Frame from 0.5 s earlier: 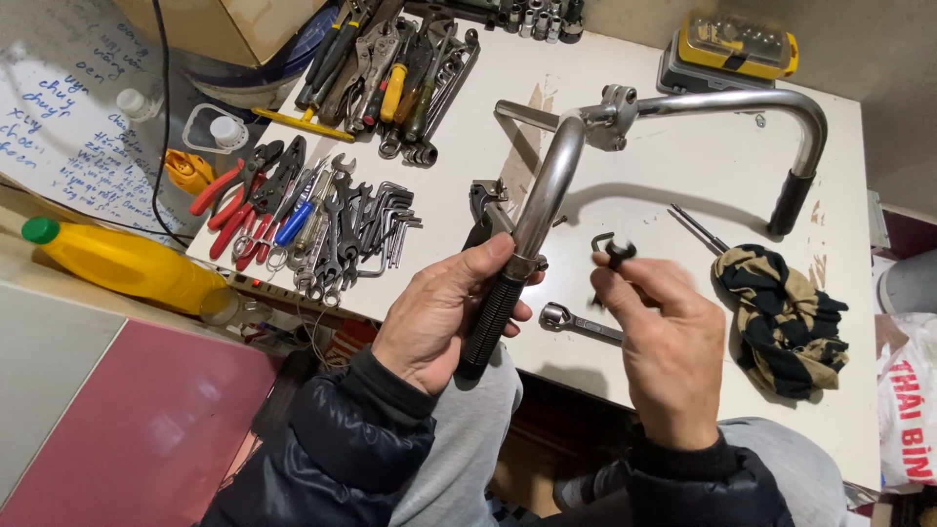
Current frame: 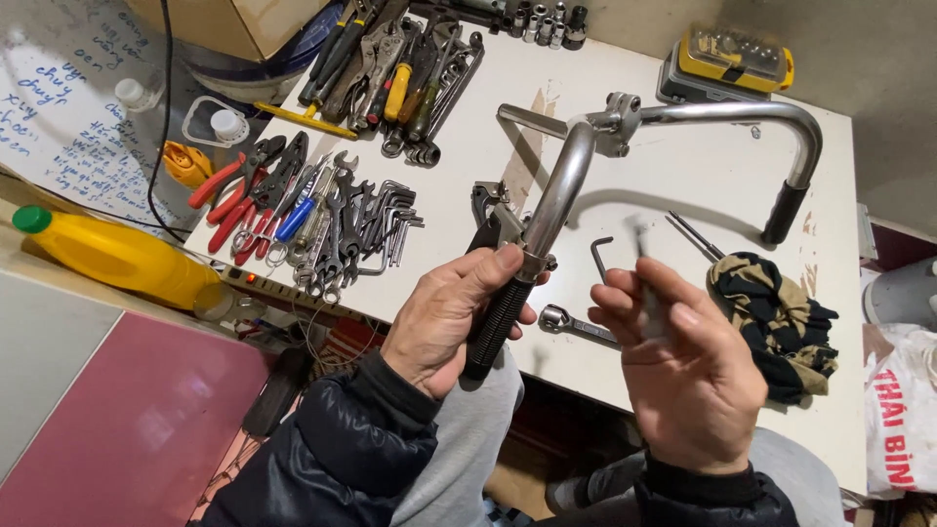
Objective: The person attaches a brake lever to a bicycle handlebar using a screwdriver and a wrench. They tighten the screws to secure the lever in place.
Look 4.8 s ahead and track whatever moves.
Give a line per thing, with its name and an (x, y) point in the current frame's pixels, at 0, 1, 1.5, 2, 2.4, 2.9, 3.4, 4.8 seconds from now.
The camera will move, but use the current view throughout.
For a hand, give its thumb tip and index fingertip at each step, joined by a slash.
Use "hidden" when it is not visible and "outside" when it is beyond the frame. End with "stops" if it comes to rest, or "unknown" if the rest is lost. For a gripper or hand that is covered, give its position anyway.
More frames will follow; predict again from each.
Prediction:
small black open-end wrench: (649, 290) (602, 276) (592, 282) (542, 309) (607, 289) (594, 269) (569, 284) (586, 265)
left hand: (516, 250)/(539, 266) (508, 235)/(531, 260) (509, 239)/(527, 269) (505, 235)/(514, 273) (504, 235)/(516, 269) (504, 235)/(519, 267) stops
right hand: (689, 307)/(643, 265) (598, 279)/(586, 269) (589, 285)/(574, 285) (543, 320)/(539, 334) (594, 306)/(571, 280) (578, 275)/(563, 268) (565, 277)/(547, 285) (567, 265)/(557, 262)

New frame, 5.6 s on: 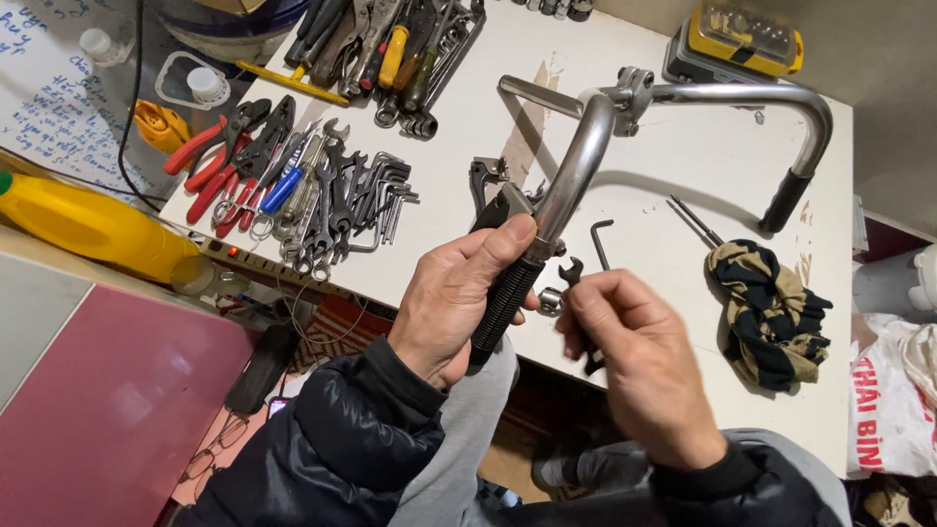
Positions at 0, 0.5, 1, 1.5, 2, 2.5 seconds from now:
small black open-end wrench: (583, 315) (610, 263) (554, 303) (619, 279) (615, 258) (577, 297)
right hand: (577, 293)/(569, 306) (586, 265)/(582, 265) (560, 290)/(559, 313) (595, 279)/(591, 277) (597, 266)/(596, 257) (575, 285)/(565, 298)

